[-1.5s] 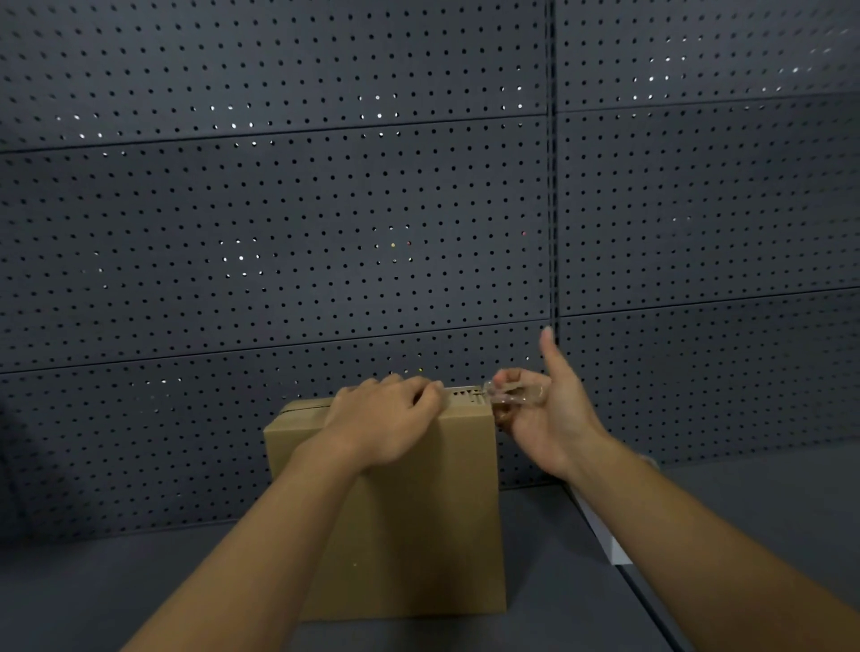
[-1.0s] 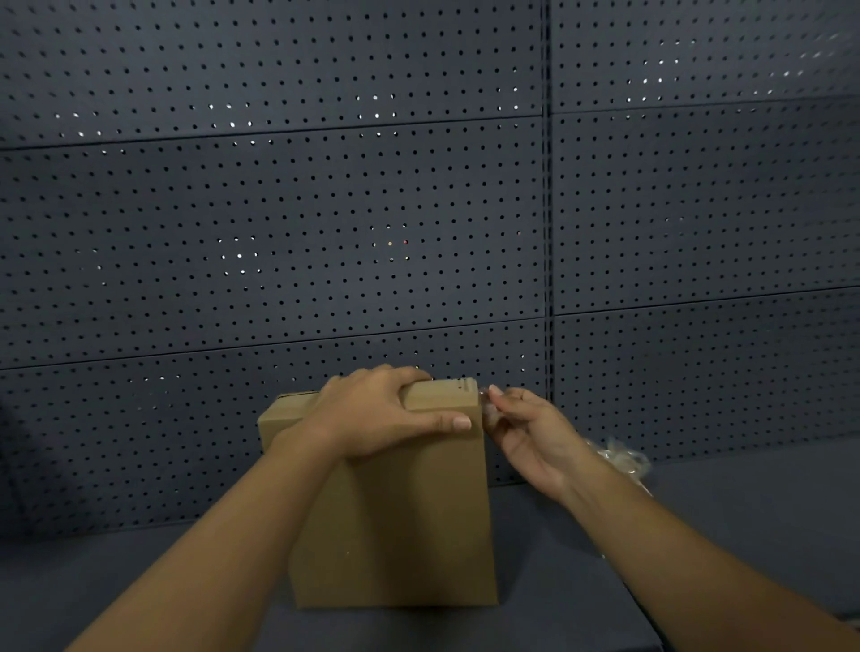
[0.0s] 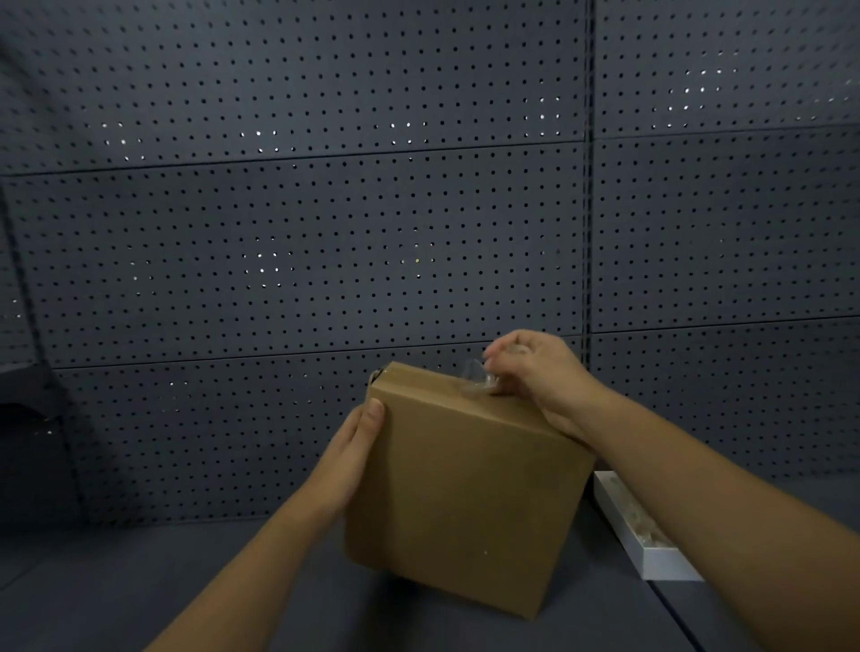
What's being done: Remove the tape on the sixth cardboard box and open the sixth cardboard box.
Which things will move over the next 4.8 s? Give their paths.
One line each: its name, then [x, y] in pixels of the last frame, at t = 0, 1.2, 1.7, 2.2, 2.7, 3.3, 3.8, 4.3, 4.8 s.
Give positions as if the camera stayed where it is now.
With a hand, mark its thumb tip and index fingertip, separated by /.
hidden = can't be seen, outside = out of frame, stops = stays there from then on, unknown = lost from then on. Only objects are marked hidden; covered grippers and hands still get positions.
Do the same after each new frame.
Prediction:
brown cardboard box: [464, 491] [436, 511] stops
crumpled clear tape strip: [484, 372] [441, 362] [409, 359] [413, 357] [458, 353] [554, 360] [636, 461] [621, 465] [636, 442]
left hand: [375, 394]/[392, 398] [447, 375]/[454, 362] [424, 370]/[420, 369] [426, 362]/[421, 361] [482, 409]/[447, 367] [484, 403]/[475, 391] stops
right hand: [487, 368]/[485, 360] [457, 362]/[459, 352] [459, 341]/[452, 361] [440, 345]/[438, 362] [477, 348]/[482, 344] [568, 347]/[579, 350] [659, 471]/[650, 482] [633, 477]/[627, 464] [630, 490]/[644, 491]

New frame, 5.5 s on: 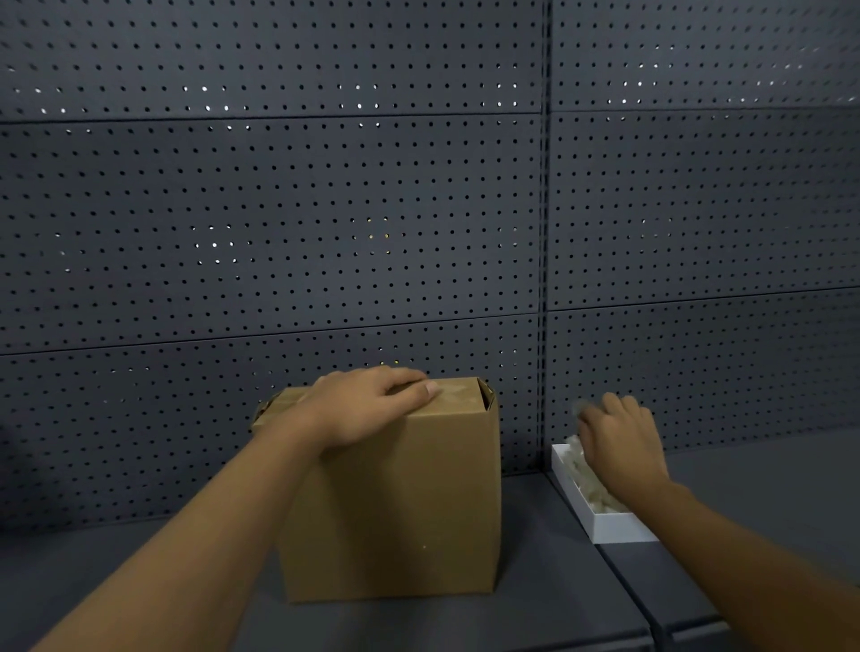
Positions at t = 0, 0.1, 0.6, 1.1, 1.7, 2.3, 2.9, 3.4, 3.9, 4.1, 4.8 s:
left hand: [436, 381]/[431, 373] [436, 381]/[431, 374] [435, 382]/[430, 373] [447, 398]/[426, 373] [447, 401]/[422, 373] [354, 375]/[351, 378] [333, 380]/[251, 372] [307, 376]/[260, 387] [286, 373]/[257, 392] [287, 370]/[247, 380] [301, 387]/[272, 405]
right hand: [597, 435]/[596, 431] [584, 417]/[587, 422] [469, 375]/[465, 377] [488, 369]/[506, 378] [469, 371]/[482, 388] [457, 375]/[469, 413] [454, 378]/[488, 405] [450, 371]/[478, 382] [455, 376]/[482, 374] [457, 375]/[483, 373] [437, 365]/[466, 388]

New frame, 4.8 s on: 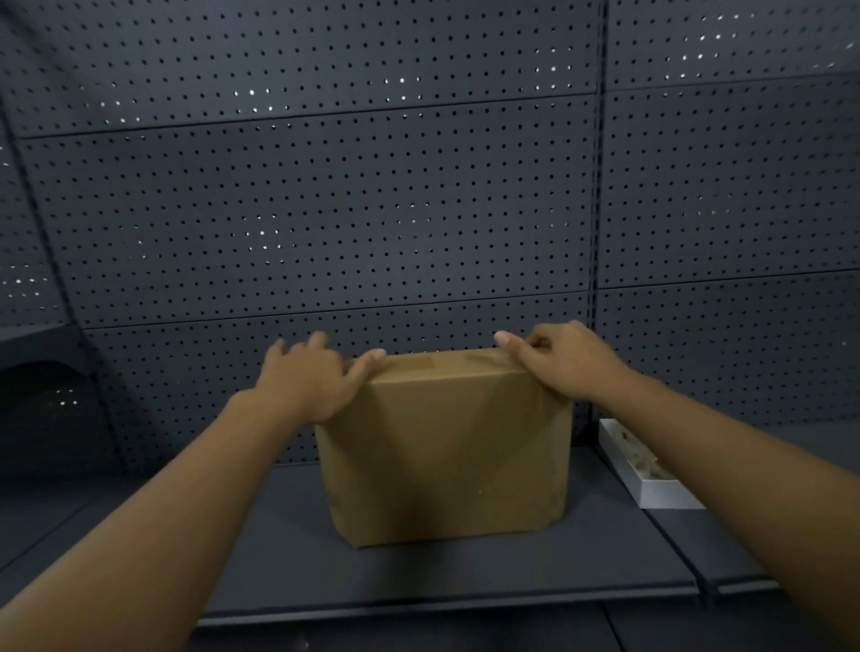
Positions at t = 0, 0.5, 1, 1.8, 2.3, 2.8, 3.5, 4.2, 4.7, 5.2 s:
left hand: [379, 350]/[348, 369] [407, 426]/[388, 352] [382, 471]/[394, 365] [376, 453]/[375, 355] [448, 377]/[433, 341] [454, 354]/[433, 339] [398, 338]/[371, 342] [319, 369]/[353, 407] [342, 434]/[377, 445] [326, 437]/[340, 468]
right hand: [498, 333]/[521, 357] [515, 435]/[531, 368] [515, 450]/[488, 363] [572, 375]/[556, 388] [537, 428]/[508, 440] [537, 423]/[524, 456] [581, 309]/[502, 366] [527, 345]/[520, 360] [534, 345]/[535, 364] [542, 342]/[539, 355]

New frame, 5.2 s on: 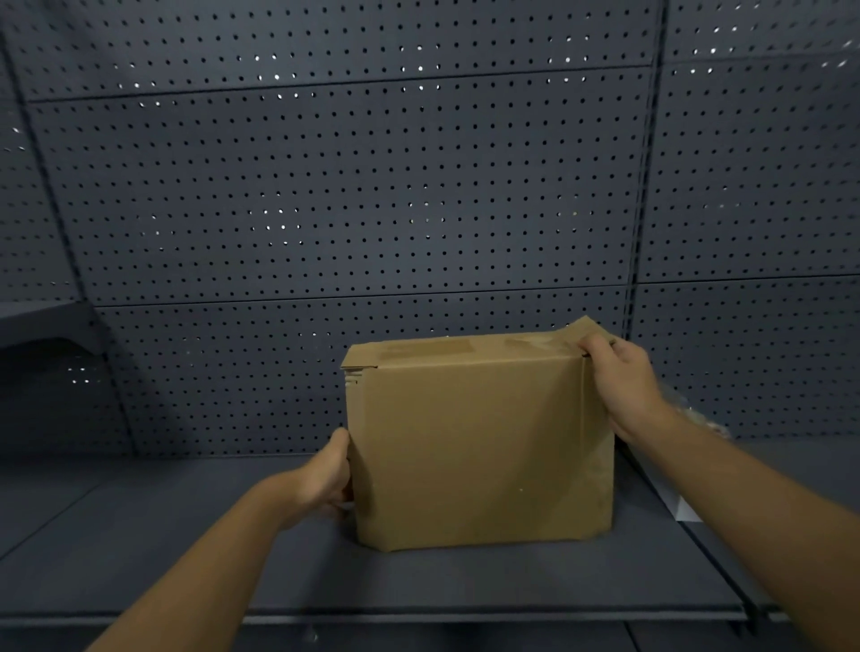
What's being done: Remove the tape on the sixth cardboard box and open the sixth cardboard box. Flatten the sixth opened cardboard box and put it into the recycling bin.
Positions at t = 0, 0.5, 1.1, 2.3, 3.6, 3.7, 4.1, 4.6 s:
brown cardboard box: [481, 441] [485, 440] [483, 427] [475, 480] [497, 557] [495, 559] [495, 530] [761, 553]
left hand: [344, 430]/[356, 462] [355, 409]/[371, 423] [425, 394]/[405, 349] [328, 455]/[365, 456] [405, 528]/[381, 513] [402, 526]/[372, 525] [376, 461]/[384, 480] [579, 417]/[576, 446]
right hand: [582, 339]/[578, 354] [583, 336]/[577, 361] [508, 390]/[526, 312] [528, 488]/[508, 425] [593, 486]/[618, 506] [583, 501]/[616, 503] [612, 470]/[627, 516] outside

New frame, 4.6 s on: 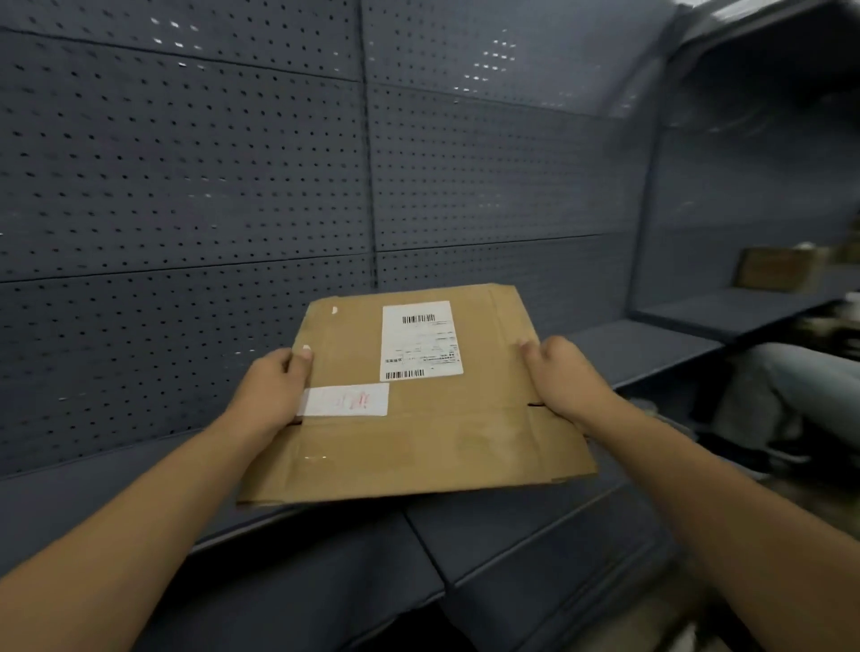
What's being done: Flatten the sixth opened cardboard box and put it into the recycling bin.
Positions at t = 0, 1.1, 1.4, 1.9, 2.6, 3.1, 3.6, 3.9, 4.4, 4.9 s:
brown cardboard box: [417, 397] outside outside outside outside outside outside outside outside outside
left hand: [308, 341]/[313, 366] [730, 599]/[691, 556] [723, 627]/[707, 596] [720, 634]/[708, 598] outside outside outside outside outside outside
right hand: [526, 336]/[542, 365] outside outside outside outside outside outside outside outside outside

